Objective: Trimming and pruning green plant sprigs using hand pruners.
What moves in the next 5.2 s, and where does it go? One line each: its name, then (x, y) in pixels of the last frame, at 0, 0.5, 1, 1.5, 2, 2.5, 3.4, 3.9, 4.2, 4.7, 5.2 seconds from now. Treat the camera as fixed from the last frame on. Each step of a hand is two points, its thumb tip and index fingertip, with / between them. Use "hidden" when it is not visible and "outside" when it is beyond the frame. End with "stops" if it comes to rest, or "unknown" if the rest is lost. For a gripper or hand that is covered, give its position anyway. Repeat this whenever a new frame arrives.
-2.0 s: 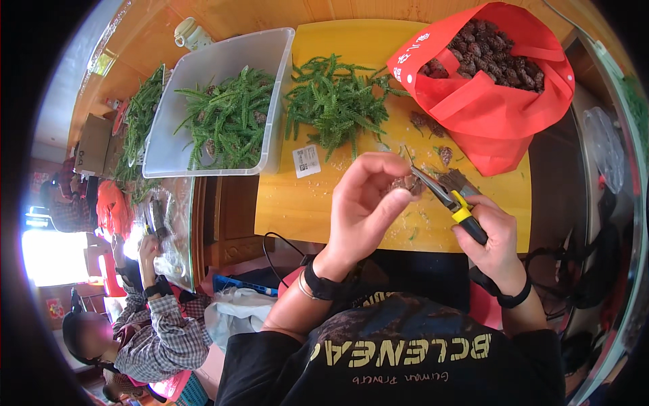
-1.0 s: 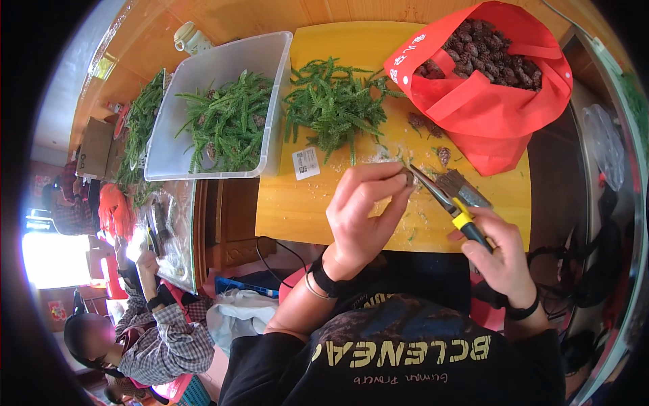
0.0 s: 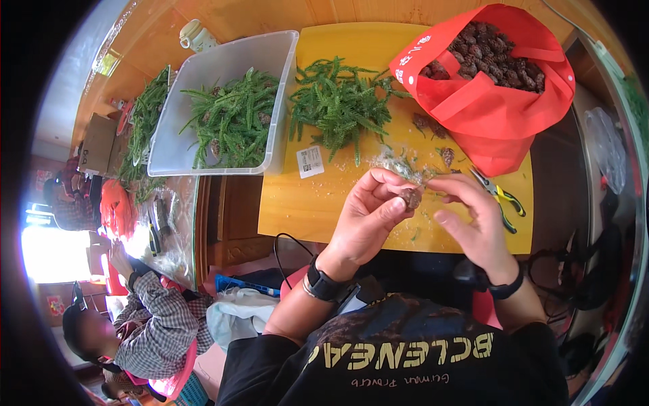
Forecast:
small brown pine cone with wire: (409, 198) (415, 200) (441, 203) (444, 206) (420, 203) (435, 180) hidden hidden (449, 185) (453, 180) (441, 193)
green fir sprig: hidden hidden hidden hidden (311, 126) (383, 164) (394, 184) (400, 180) (401, 181) (407, 189) (402, 202)
left hand: (396, 200)/(397, 178) (412, 211)/(411, 192) (353, 136)/(320, 108) (320, 146)/(301, 130) (299, 142)/(277, 130) (361, 175)/(362, 145) (384, 195)/(389, 183) (380, 184)/(384, 177) (390, 191)/(387, 181) (390, 204)/(388, 186) (376, 196)/(388, 187)
right hand: (434, 218)/(434, 186) (415, 203)/(424, 189) (449, 188)/(448, 187) (451, 186)/(440, 192) (417, 189)/(408, 193) (409, 182)/(410, 157) (419, 213)/(415, 195) (441, 207)/(445, 196) (423, 181)/(436, 170) (433, 172)/(439, 168) (419, 200)/(412, 168)

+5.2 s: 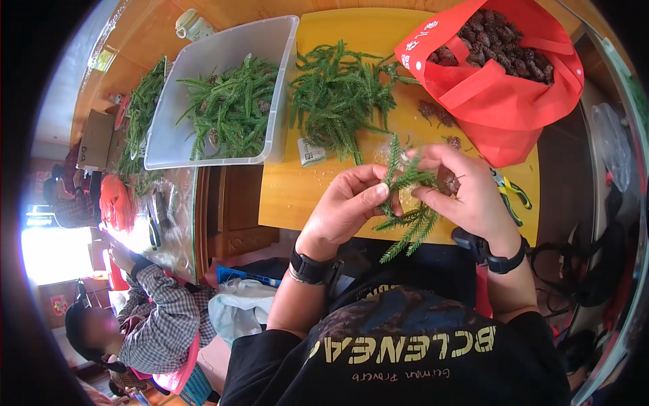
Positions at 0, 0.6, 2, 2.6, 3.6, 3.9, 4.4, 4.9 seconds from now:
small brown pine cone with wire: (449, 184) (459, 177) hidden (464, 195) (466, 202) (462, 195) (471, 210) (455, 217)
green fir sprig: (409, 193) (418, 178) (418, 180) (420, 185) (411, 192) (413, 204) (418, 207) (409, 185)
left hand: (381, 186)/(394, 177) (409, 207)/(398, 163) (421, 206)/(399, 145) (426, 208)/(417, 168) (417, 197)/(413, 188) (423, 215)/(414, 205) (428, 202)/(419, 190) (406, 190)/(399, 179)
right hand: (426, 190)/(420, 157) (437, 170)/(441, 158) (462, 170)/(467, 155) (436, 192)/(447, 188) (440, 193)/(448, 187) (427, 198)/(437, 189) (432, 216)/(443, 188) (450, 224)/(444, 184)

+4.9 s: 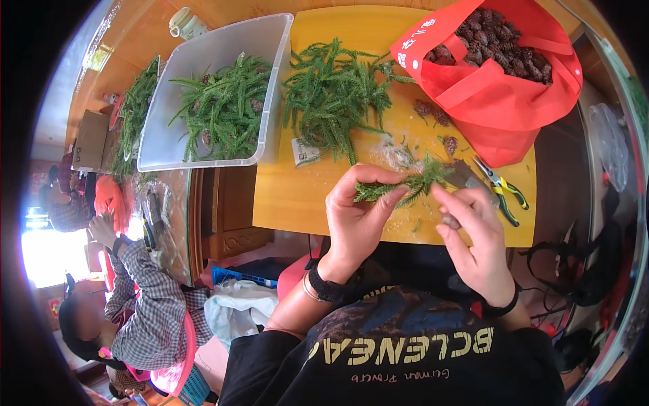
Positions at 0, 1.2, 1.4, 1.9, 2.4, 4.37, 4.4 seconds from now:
small brown pine cone with wire: (452, 219) (425, 199) (424, 196) (417, 202) hidden (424, 218) (422, 221)
green fir sprig: (406, 187) (404, 193) (401, 193) (401, 199) (407, 208) (417, 213) (416, 214)
left hand: (403, 192)/(395, 181) (412, 199)/(406, 190) (409, 199)/(403, 188) (409, 207)/(397, 193) (410, 211)/(404, 198) (424, 227)/(406, 208) (424, 228)/(407, 208)
right hand: (447, 226)/(441, 185) (418, 219)/(426, 168) (421, 213)/(422, 172) (433, 215)/(430, 172) (432, 215)/(434, 188) (507, 210)/(513, 192) (510, 214)/(515, 198)

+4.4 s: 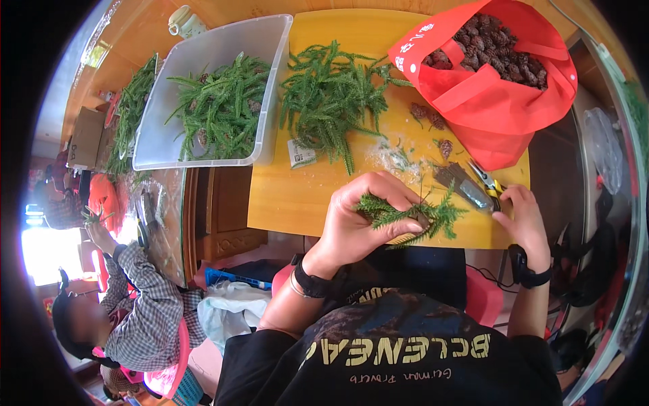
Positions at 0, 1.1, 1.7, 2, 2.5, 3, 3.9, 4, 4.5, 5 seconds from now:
yellow and black needle-nose pliers: (493, 188) (471, 235) (464, 235) (464, 235) (466, 236) (475, 208) (475, 213) (474, 213) (470, 218) (466, 199)
small brown pine cone with wire: (417, 221) (389, 266) (390, 263) (386, 264) (388, 267) (390, 252) (393, 226) (393, 231) (390, 244) hidden
green fir sprig: (411, 215) (401, 260) (400, 259) (396, 259) (398, 261) (395, 203) (395, 216) (397, 220) (400, 234) (396, 182)
left hand: (419, 229)/(402, 209) (381, 266)/(386, 230) (383, 262)/(390, 227) (378, 263)/(388, 229) (379, 267)/(389, 232) (404, 215)/(399, 200) (394, 228)/(379, 197) (394, 234)/(382, 198) (383, 240)/(380, 204) (389, 197)/(398, 188)
right hand: (503, 216)/(509, 200) (476, 268)/(487, 247) (465, 268)/(479, 240) (466, 269)/(477, 241) (465, 269)/(481, 240) (477, 238)/(504, 228) (486, 254)/(493, 228) (484, 253)/(489, 226) (474, 253)/(490, 231) (478, 230)/(495, 219)

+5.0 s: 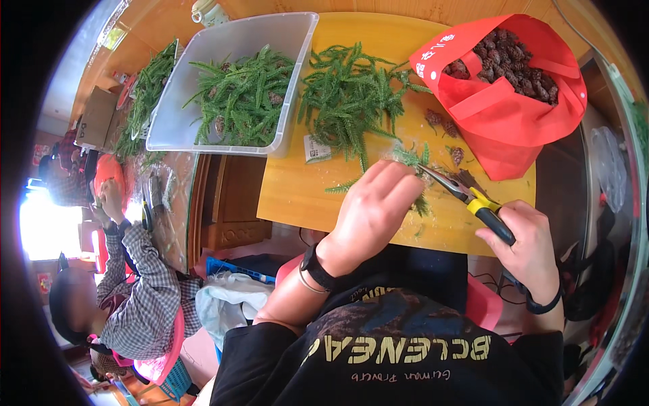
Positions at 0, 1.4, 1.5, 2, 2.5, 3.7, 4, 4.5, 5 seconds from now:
yellow and black needle-nose pliers: (477, 203) (493, 192) (492, 180) (474, 173) stops
small brown pine cone with wire: hidden (405, 208) (404, 214) (424, 250) (422, 249) (421, 243) (420, 242) (414, 248) hidden
green fir sprig: (411, 183) (404, 195) (406, 202) (431, 242) (428, 242) (426, 225) (426, 233) (423, 241) (421, 226)
left hand: (403, 197)/(413, 188) (408, 205)/(394, 185) (404, 210)/(392, 186) (436, 243)/(432, 227) (434, 241)/(433, 226) (435, 226)/(431, 220) (431, 232)/(422, 220) (426, 236)/(419, 221) (429, 231)/(420, 223)
right hand: (484, 235)/(502, 225) (497, 228)/(495, 211) (494, 214)/(497, 203) (478, 221)/(481, 193) (454, 240)/(461, 228) (460, 217)/(468, 208) (459, 225)/(458, 205) (457, 236)/(459, 217) (463, 215)/(467, 196)

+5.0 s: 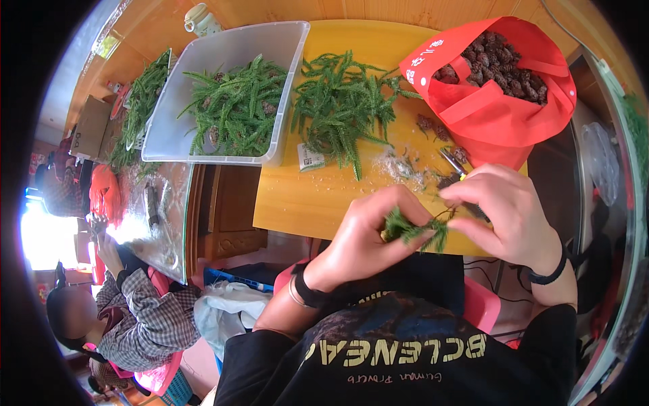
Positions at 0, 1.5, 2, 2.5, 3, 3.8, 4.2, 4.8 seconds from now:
yellow and black needle-nose pliers: (462, 174) (462, 174) (462, 174) (462, 174) (462, 174) (476, 185) (496, 210) (484, 229)
small brown pine cone with wire: hidden hidden (412, 244) (414, 241) (406, 229) (397, 233) (394, 239) (387, 249)
green fir sprig: (416, 229) (419, 223) (415, 233) (420, 230) (421, 225) (410, 231) (409, 238) (403, 252)
left hand: (424, 234)/(415, 226) (420, 226)/(419, 222) (419, 236)/(410, 222) (422, 229)/(412, 218) (416, 213)/(405, 203) (416, 212)/(411, 213) (418, 213)/(407, 220) (416, 239)/(406, 236)
right hand: (456, 217)/(459, 198) (456, 211)/(458, 200) (454, 222)/(461, 210) (462, 213)/(462, 195) (502, 204)/(504, 189) (472, 198)/(481, 181) (492, 231)/(509, 225) (483, 237)/(499, 234)

